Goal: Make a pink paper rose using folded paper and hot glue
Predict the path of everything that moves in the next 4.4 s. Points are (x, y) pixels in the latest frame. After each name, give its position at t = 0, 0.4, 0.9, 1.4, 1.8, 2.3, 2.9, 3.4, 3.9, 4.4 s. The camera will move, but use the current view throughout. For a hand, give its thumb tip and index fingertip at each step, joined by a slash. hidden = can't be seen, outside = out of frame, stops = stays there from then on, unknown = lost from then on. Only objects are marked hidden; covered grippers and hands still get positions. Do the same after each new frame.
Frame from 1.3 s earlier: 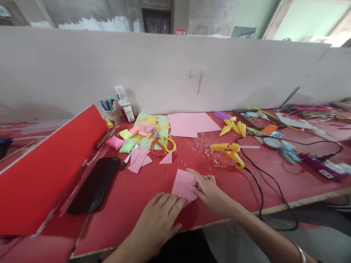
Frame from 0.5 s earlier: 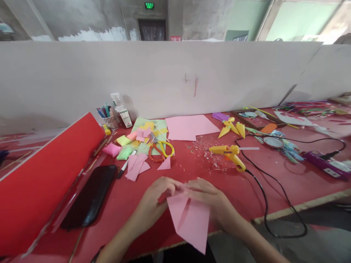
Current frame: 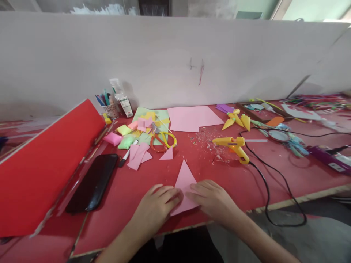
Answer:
left hand: (174, 200)/(184, 200) (166, 204)/(170, 206) (177, 198)/(175, 202) (171, 203)/(175, 206) (173, 196)/(167, 200) (170, 197)/(162, 197) (175, 210)/(187, 201) (155, 219)/(172, 204) (152, 214)/(171, 207) (148, 211)/(167, 209)
right hand: (195, 196)/(187, 196) (194, 201)/(186, 204) (188, 197)/(191, 202) (195, 203)/(188, 206) (191, 194)/(196, 200) (194, 192)/(201, 199) (195, 193)/(198, 195) (190, 204)/(183, 193) (195, 216)/(184, 202) (210, 211)/(199, 199)

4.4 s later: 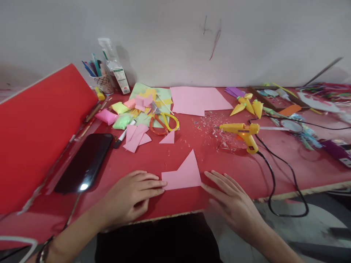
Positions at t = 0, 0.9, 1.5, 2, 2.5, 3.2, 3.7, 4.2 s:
pink folding paper: (184, 175) (191, 177) (200, 175) (198, 176) (196, 176) (195, 175) (194, 172) (194, 173)
pink rectangular paper strip: hidden hidden (208, 183) (207, 183) (205, 179) (206, 179) (206, 175) (207, 178)
left hand: (144, 195)/(165, 193) (176, 180)/(183, 178) (188, 171)/(189, 163) (190, 171)/(192, 160) (191, 171)/(192, 164) (190, 170)/(191, 164) (196, 168)/(191, 160) (196, 169)/(190, 161)
right hand: (210, 198)/(199, 185) (201, 165)/(195, 174) (204, 156)/(200, 160) (203, 162)/(200, 163) (208, 166)/(204, 167) (210, 173)/(205, 172) (207, 176)/(205, 161) (208, 177)/(207, 158)

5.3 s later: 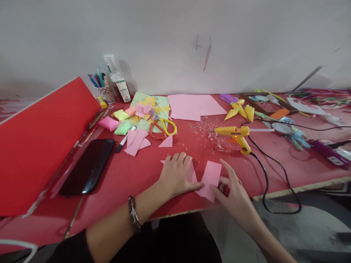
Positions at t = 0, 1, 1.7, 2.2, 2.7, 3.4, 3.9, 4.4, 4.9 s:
pink folding paper: (192, 175) (192, 180) (188, 175) (190, 174) (179, 170) (180, 192) (177, 180) stops
pink rectangular paper strip: (211, 180) (207, 158) (154, 103) (153, 107) stops
left hand: (203, 185)/(189, 161) (203, 191)/(190, 160) (197, 192)/(189, 157) (192, 184)/(193, 158) (171, 174)/(170, 181) (164, 196)/(168, 183) (165, 187)/(168, 192) (163, 183)/(158, 196) (163, 179)/(156, 193)
right hand: (212, 182)/(218, 161) (209, 164)/(216, 136) (151, 99)/(152, 99) (161, 120)/(155, 116) (197, 166)/(179, 168) (193, 197)/(186, 197) (190, 180)/(193, 191) (190, 174)/(197, 186) (190, 170)/(196, 184)

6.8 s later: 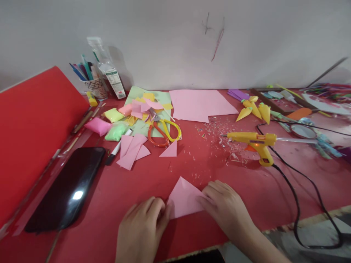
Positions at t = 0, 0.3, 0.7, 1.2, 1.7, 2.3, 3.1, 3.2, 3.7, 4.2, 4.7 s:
pink folding paper: (183, 199) (183, 199) (183, 200) (182, 201) (182, 202) (180, 200) (185, 202) (185, 201) (184, 202) (187, 201) (170, 218)
left hand: (166, 202)/(159, 220) (164, 202)/(156, 220) (166, 204)/(161, 208) (164, 220)/(181, 195) (157, 222)/(182, 190) (159, 221)/(179, 183) (156, 223)/(181, 183) (156, 223)/(181, 183) (170, 225)/(181, 184) (181, 194)/(173, 202) (170, 198)/(161, 206)
right hand: (198, 193)/(206, 205) (199, 191)/(205, 204) (199, 190)/(205, 203) (198, 191)/(206, 204) (200, 192)/(195, 189) (185, 235)/(179, 220) (232, 223)/(217, 209) (229, 219)/(219, 207) (208, 208)/(196, 187) (198, 195)/(195, 192) (180, 198)/(199, 214)

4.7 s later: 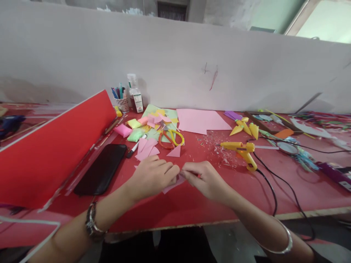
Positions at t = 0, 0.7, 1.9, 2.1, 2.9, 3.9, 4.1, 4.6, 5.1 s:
pink folding paper: (175, 183) (181, 182) (178, 189) (182, 183) (184, 149) (172, 158) (171, 154) (169, 155) (169, 150)
left hand: (177, 169)/(170, 177) (161, 164)/(160, 163) (170, 177)/(158, 188) (175, 174)/(170, 179) (138, 143)/(139, 143) (167, 163)/(167, 164) (162, 157)/(158, 165) (162, 154)/(156, 166) (159, 150)/(162, 162)
right hand: (182, 171)/(193, 182) (196, 175)/(206, 187) (191, 172)/(191, 174) (179, 175)/(187, 184) (207, 146)/(214, 159) (187, 150)/(183, 143) (187, 153)/(181, 146) (184, 152)/(179, 153) (180, 152)/(181, 155)

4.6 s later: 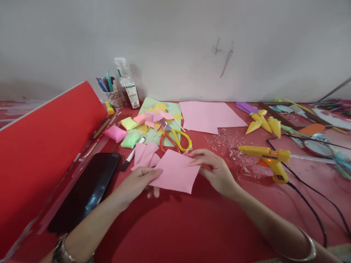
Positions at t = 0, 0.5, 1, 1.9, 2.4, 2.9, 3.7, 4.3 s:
pink folding paper: (175, 172) (175, 164) (167, 168) (175, 171) (177, 180) (179, 179) (177, 189) (176, 183)
left hand: (166, 171)/(158, 188) (162, 168)/(166, 182) (167, 175)/(164, 194) (173, 183)/(171, 196) (173, 193)/(175, 199) (174, 191)/(180, 191) (179, 193)/(189, 196) (179, 191)/(186, 199)
right hand: (195, 166)/(189, 168) (189, 166)/(191, 168) (187, 180)/(188, 181) (183, 183)/(181, 185) (179, 192)/(172, 189) (180, 189)/(173, 187) (180, 203)/(171, 200) (179, 185)/(177, 184)

